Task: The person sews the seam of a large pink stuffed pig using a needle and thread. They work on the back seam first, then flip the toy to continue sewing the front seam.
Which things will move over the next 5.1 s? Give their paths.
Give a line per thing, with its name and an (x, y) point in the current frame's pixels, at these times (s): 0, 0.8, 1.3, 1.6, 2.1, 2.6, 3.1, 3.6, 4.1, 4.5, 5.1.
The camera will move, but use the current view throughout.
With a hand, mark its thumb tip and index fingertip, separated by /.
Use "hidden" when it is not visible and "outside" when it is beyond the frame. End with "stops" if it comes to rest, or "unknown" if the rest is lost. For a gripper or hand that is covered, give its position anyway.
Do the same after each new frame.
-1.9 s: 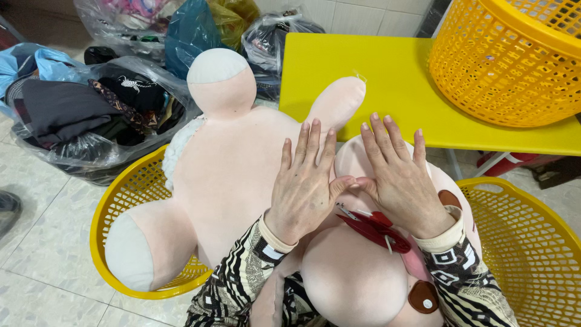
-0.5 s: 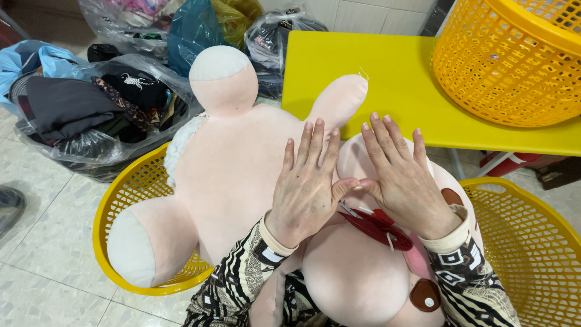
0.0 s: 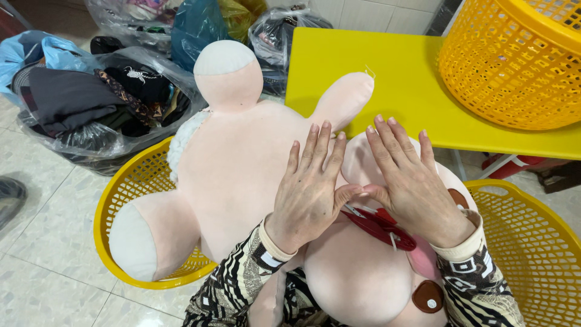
large pink stuffed pig: (295, 193) (300, 187) (298, 187) (299, 188) (298, 189) (299, 190) (300, 190) (299, 190) (300, 193) (306, 184) (298, 197)
red thread snips: (378, 226) (362, 220) (369, 230) (379, 227) (359, 199) (360, 199) (361, 199) (359, 199) (404, 206) (384, 281) (378, 196)
left hand: (363, 190)/(338, 135) (334, 216)/(327, 209) (336, 210)/(329, 204) (332, 204)/(331, 198) (332, 197)/(321, 185) (329, 192)/(311, 175) (328, 193)/(313, 171) (329, 195)/(312, 169) (320, 185)/(331, 167) (353, 158)/(358, 136) (375, 277)/(355, 217)
right hand: (360, 192)/(373, 131) (363, 236)/(354, 202) (367, 244)/(371, 223) (374, 240)/(370, 216) (361, 202)/(346, 201) (360, 199)/(349, 201) (360, 198)/(355, 207) (358, 198)/(351, 206) (415, 219)/(399, 194) (358, 292)/(380, 248) (374, 206)/(370, 191)

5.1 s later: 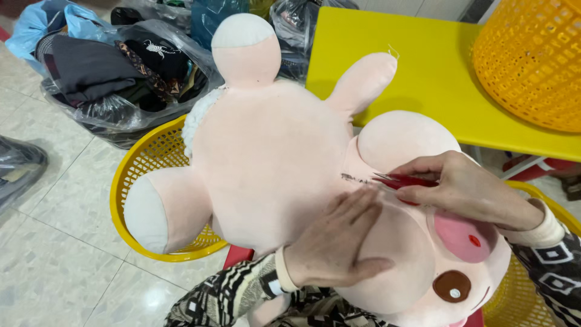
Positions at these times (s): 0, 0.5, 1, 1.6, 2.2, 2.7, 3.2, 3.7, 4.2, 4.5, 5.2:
red thread snips: (402, 183) (390, 188) (385, 188) (387, 192) (384, 191) (379, 190) (384, 190) (381, 191) (382, 193) (383, 192) (377, 194)
left hand: (393, 264)/(376, 202) (399, 285)/(380, 224) (401, 285)/(380, 226) (397, 284)/(378, 225) (398, 280)/(377, 222) (399, 279)/(377, 221) (400, 281)/(378, 224) (399, 282)/(378, 225) (399, 284)/(379, 225) (399, 284)/(380, 227) (399, 286)/(380, 233)
right hand: (397, 193)/(393, 177) (374, 180)/(401, 203) (364, 178)/(396, 200) (374, 185)/(395, 206) (369, 184)/(395, 203) (369, 186)/(385, 203) (375, 186)/(395, 205) (367, 184)/(390, 204) (376, 188)/(383, 205) (375, 187)/(383, 206) (369, 190)/(379, 206)

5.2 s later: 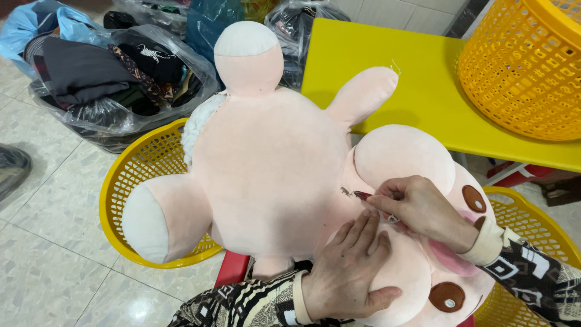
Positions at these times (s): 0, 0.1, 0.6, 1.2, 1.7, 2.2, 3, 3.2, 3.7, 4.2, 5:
red thread snips: (375, 202) (375, 202) (374, 203) (376, 198) (385, 209) (380, 206) (387, 207) (385, 205) (388, 208) (384, 206) (384, 202)
left hand: (398, 292)/(378, 240) (398, 292)/(379, 240) (397, 295)/(380, 243) (397, 293)/(380, 240) (394, 290)/(378, 230) (396, 290)/(379, 233) (378, 259)/(360, 212) (380, 264)/(360, 215) (378, 264)/(355, 206) stops
right hand: (367, 198)/(376, 213) (367, 198)/(375, 211) (366, 200)/(373, 211) (374, 203)/(370, 200) (376, 199)/(395, 223) (368, 194)/(386, 219) (379, 194)/(388, 219) (373, 195)/(388, 219) (376, 195)/(390, 219) (370, 195)/(391, 220) (372, 191)/(388, 214)

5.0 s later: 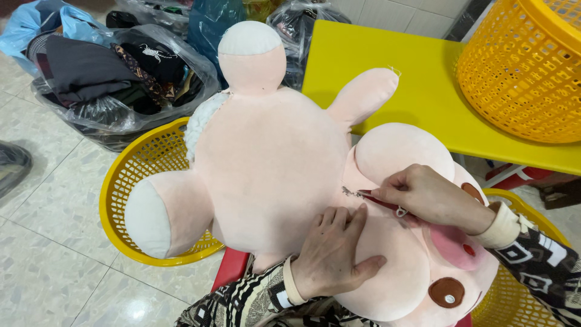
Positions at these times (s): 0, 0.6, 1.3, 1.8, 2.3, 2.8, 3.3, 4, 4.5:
right hand: (374, 190)/(389, 213) (362, 191)/(388, 210) (375, 189)/(387, 210) (368, 191)/(388, 211) (366, 187)/(386, 210) (369, 192)/(392, 214) (366, 185)/(379, 208) (367, 190)/(384, 211) (367, 190)/(386, 210)

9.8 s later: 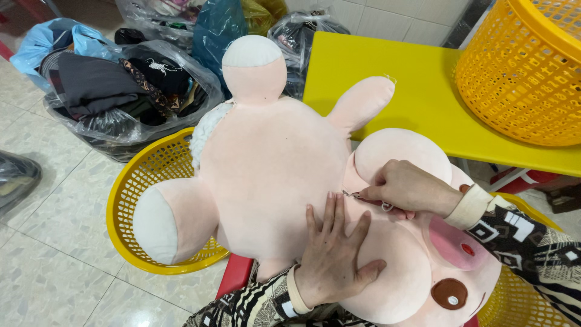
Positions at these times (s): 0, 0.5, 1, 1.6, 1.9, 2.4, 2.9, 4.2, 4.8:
red thread snips: (375, 200) (376, 200) (379, 198) (384, 201) (387, 201) (392, 207) (389, 206) (383, 204) (388, 206)
left hand: (382, 266)/(361, 213) (381, 266)/(363, 213) (364, 224)/(350, 203) (361, 212)/(336, 174) (364, 229)/(343, 190) (369, 272)/(368, 227) (373, 276)/(367, 228) (375, 276)/(368, 233) (374, 277)/(369, 232)
right hand: (360, 192)/(381, 208) (366, 191)/(376, 209) (378, 194)/(375, 205) (378, 191)/(386, 212) (377, 191)/(393, 215) (378, 199)/(403, 220) (374, 200)/(400, 219) (369, 198)/(388, 216) (371, 199)/(399, 214)

